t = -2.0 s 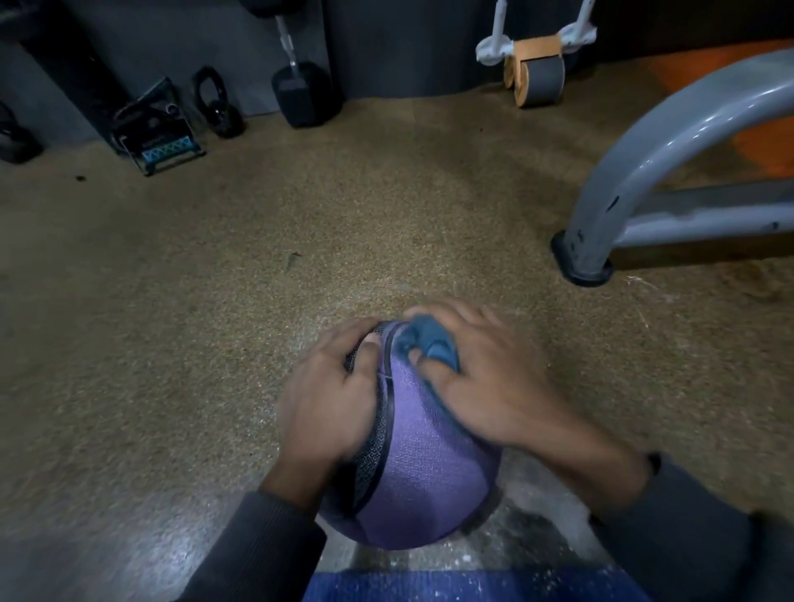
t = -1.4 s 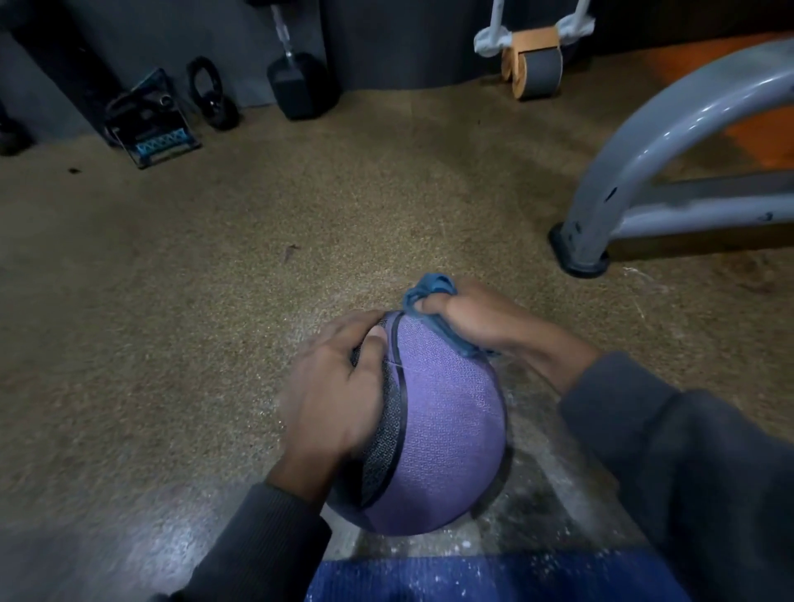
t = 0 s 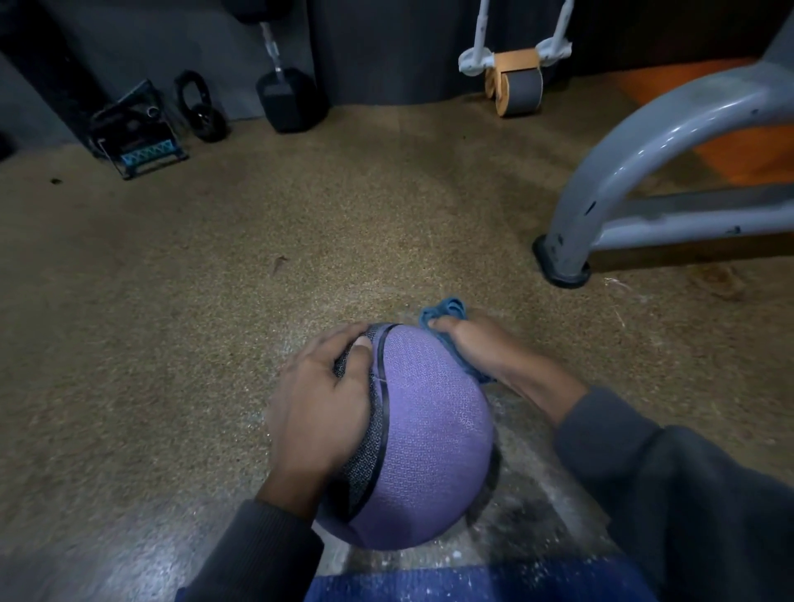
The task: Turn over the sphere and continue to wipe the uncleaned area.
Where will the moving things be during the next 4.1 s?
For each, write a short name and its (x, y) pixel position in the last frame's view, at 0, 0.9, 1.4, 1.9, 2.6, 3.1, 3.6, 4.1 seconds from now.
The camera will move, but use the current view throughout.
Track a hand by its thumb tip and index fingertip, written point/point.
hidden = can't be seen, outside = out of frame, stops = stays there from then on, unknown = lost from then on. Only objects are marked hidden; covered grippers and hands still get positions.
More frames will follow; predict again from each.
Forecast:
purple and gray medicine ball: (396, 437) (394, 434) (394, 432) (387, 432) (381, 431) (364, 432) (367, 431) (358, 431)
blue cloth: (447, 320) (433, 315) (450, 321) (455, 336) (413, 335) (384, 331) (426, 345) (412, 368)
left hand: (359, 339)/(371, 318) (357, 338)/(363, 316) (372, 331)/(361, 319) (377, 335)/(351, 318) (358, 347)/(338, 327) (334, 352)/(324, 328) (351, 335)/(353, 311) (348, 339)/(348, 314)
right hand: (426, 322)/(430, 343) (420, 315)/(419, 329) (437, 317)/(433, 329) (448, 335)/(443, 315) (402, 343)/(394, 293) (372, 336)/(363, 287) (415, 350)/(415, 302) (395, 378)/(395, 322)

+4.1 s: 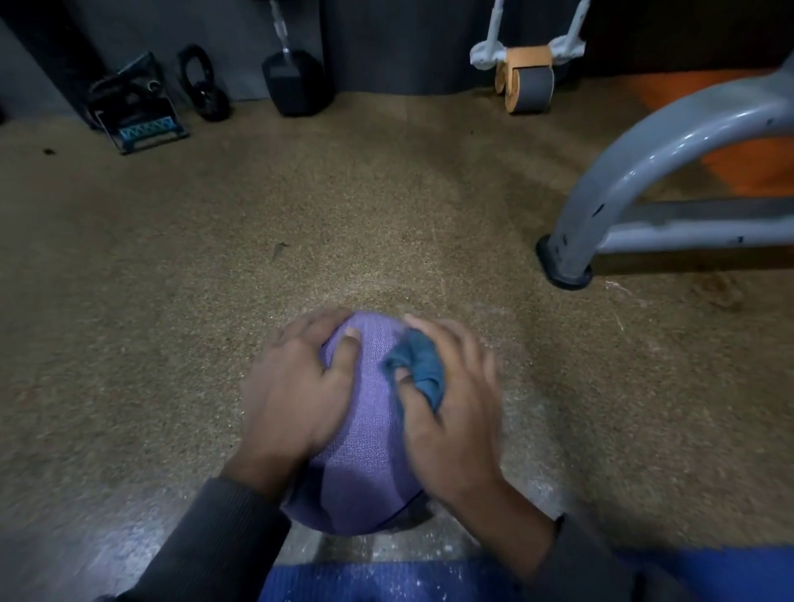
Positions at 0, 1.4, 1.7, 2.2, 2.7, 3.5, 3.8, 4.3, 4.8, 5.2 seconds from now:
purple and gray medicine ball: (357, 423) (354, 429) (363, 431) (361, 431) (366, 436) (360, 448) (350, 451) (345, 449) (339, 460) (356, 463)
blue cloth: (417, 362) (400, 365) (449, 349) (424, 338) (404, 333) (422, 341) (390, 340) (421, 376) (394, 350) (466, 427)
left hand: (352, 329)/(352, 304) (335, 340)/(342, 316) (343, 338)/(354, 313) (343, 341)/(352, 312) (346, 351)/(363, 326) (315, 374)/(338, 339) (327, 387)/(331, 342) (326, 381)/(335, 341) (316, 408)/(317, 356) (293, 365)/(281, 348)
right hand: (400, 372)/(401, 315) (383, 369)/(375, 326) (432, 339)/(427, 343) (402, 335)/(399, 317) (390, 328)/(385, 304) (410, 328)/(403, 350) (378, 338)/(375, 309) (404, 377)/(400, 334) (372, 353)/(368, 329) (445, 396)/(424, 419)

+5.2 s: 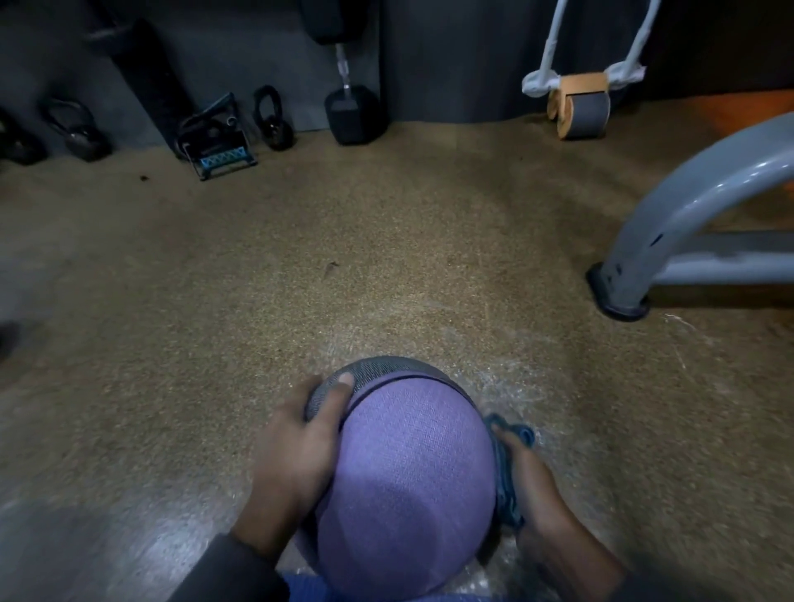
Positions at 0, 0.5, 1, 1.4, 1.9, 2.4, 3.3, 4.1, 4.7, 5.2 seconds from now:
purple and gray medicine ball: (396, 480) (414, 458) (427, 481) (418, 470) (399, 411) (390, 407) (380, 449) (352, 446) (355, 430) (338, 411)
blue cloth: (506, 457) (437, 340) (457, 360) (519, 401) (473, 323) (476, 359) (448, 352) (409, 339) (440, 358) (429, 362)
left hand: (342, 380)/(330, 363) (407, 374)/(372, 342) (444, 406)/(401, 353) (425, 367)/(392, 342) (393, 302)/(393, 295) (399, 325)/(402, 310) (405, 351)/(402, 319) (358, 370)/(364, 339) (382, 333)/(360, 314) (369, 316)/(358, 313)
right hand: (485, 423)/(463, 444) (413, 343)/(409, 329) (438, 358)/(433, 353) (499, 389)/(487, 400) (456, 319)/(457, 338) (457, 351)/(459, 325) (432, 342)/(430, 361) (393, 332)/(389, 341) (425, 341)/(420, 354) (413, 345)/(404, 358)

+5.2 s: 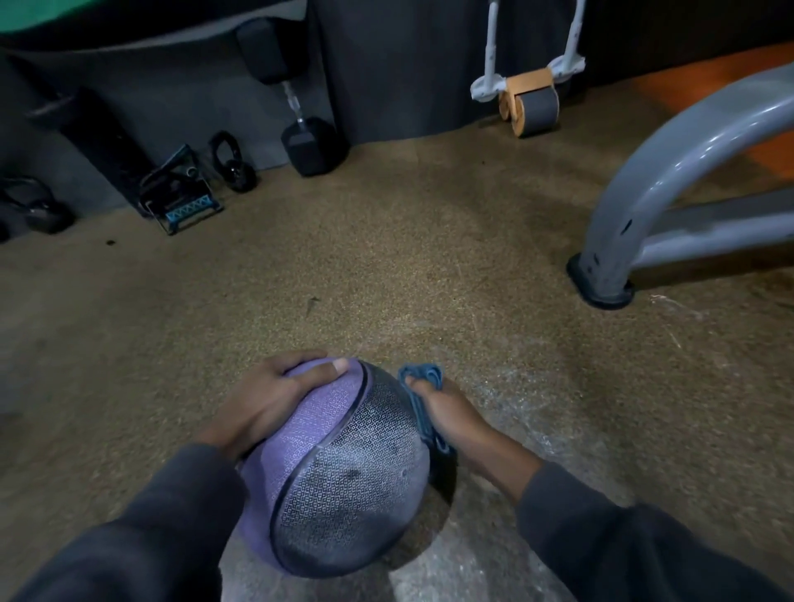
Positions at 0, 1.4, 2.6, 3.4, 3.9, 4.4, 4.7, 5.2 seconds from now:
purple and gray medicine ball: (334, 467) (327, 480) (323, 476) (317, 478) (379, 493) (386, 509) (388, 490) (394, 467)
blue cloth: (423, 391) (422, 401) (337, 435) (421, 411) (459, 408) (454, 432) (450, 404) (445, 376)
left hand: (349, 361)/(340, 355) (319, 381)/(309, 371) (317, 384)/(329, 363) (254, 388)/(256, 383) (288, 414)/(328, 419) (298, 437)/(344, 436) (301, 402)/(326, 393) (353, 375)/(371, 356)
right hand: (404, 377)/(397, 390) (405, 383)/(401, 410) (328, 460)/(316, 385) (401, 397)/(392, 417) (432, 391)/(431, 407) (430, 423)/(442, 383) (419, 415)/(438, 362) (419, 388)/(420, 352)

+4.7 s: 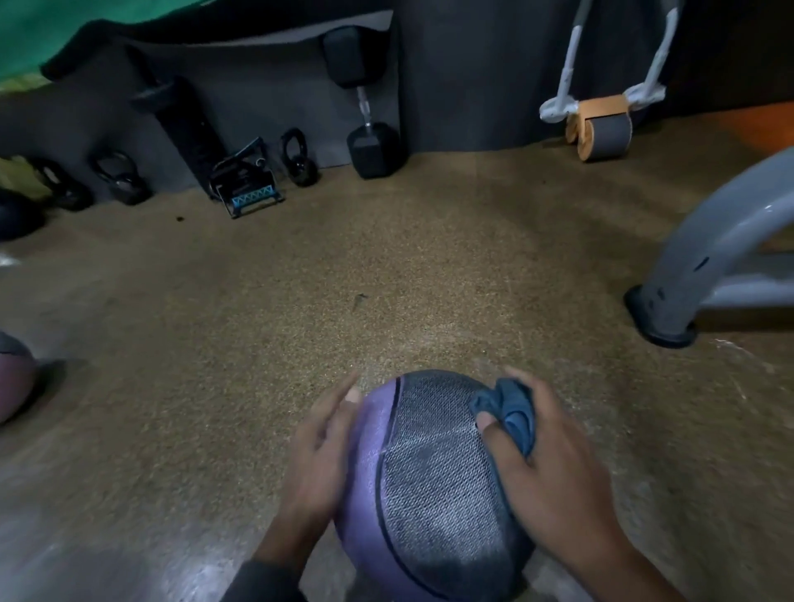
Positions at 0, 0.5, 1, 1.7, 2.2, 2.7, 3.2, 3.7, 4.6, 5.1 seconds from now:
purple and gray medicine ball: (434, 488) (440, 467) (438, 470) (438, 476) (432, 476) (440, 475) (459, 477) (470, 474) (483, 465) (487, 442)
blue cloth: (509, 413) (503, 386) (474, 358) (516, 412) (497, 403) (522, 395) (499, 374) (502, 412) (503, 416) (524, 334)
left hand: (362, 388)/(381, 384) (411, 371)/(428, 355) (395, 376)/(416, 359) (403, 371)/(425, 364) (392, 373)/(417, 363) (395, 368)/(419, 355) (417, 367)/(434, 354) (436, 357)/(454, 351) (441, 349)/(457, 352) (465, 343)/(476, 329)
right hand: (477, 419)/(499, 371) (478, 392)/(478, 359) (463, 355)/(456, 357) (501, 420)/(498, 383) (488, 409)/(478, 366) (503, 382)/(503, 378) (487, 375)/(485, 360) (490, 425)/(486, 373) (494, 437)/(495, 369) (515, 331)/(515, 331)

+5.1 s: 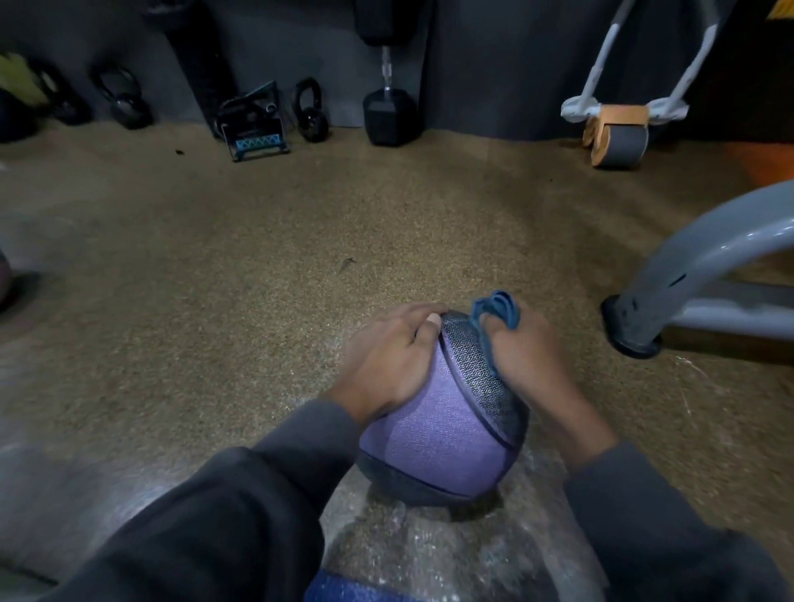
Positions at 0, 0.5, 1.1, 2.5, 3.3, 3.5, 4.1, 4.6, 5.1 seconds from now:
blue cloth: (494, 314) (483, 332) (476, 366) (495, 336) (457, 341) (507, 330) (449, 348) (509, 333) (489, 311)
left hand: (435, 312)/(450, 303) (438, 305)/(448, 297) (441, 301)/(454, 295) (426, 312)/(452, 299) (449, 313)/(444, 296) (452, 309)/(437, 298) (441, 312)/(442, 302) (472, 334)/(470, 315) (441, 314)/(453, 302)
right hand: (485, 309)/(486, 311) (472, 337)/(481, 299) (466, 379)/(471, 317) (484, 330)/(493, 295) (450, 345)/(459, 297) (500, 321)/(504, 315) (440, 360)/(456, 309) (508, 328)/(524, 313) (486, 310)/(487, 306)

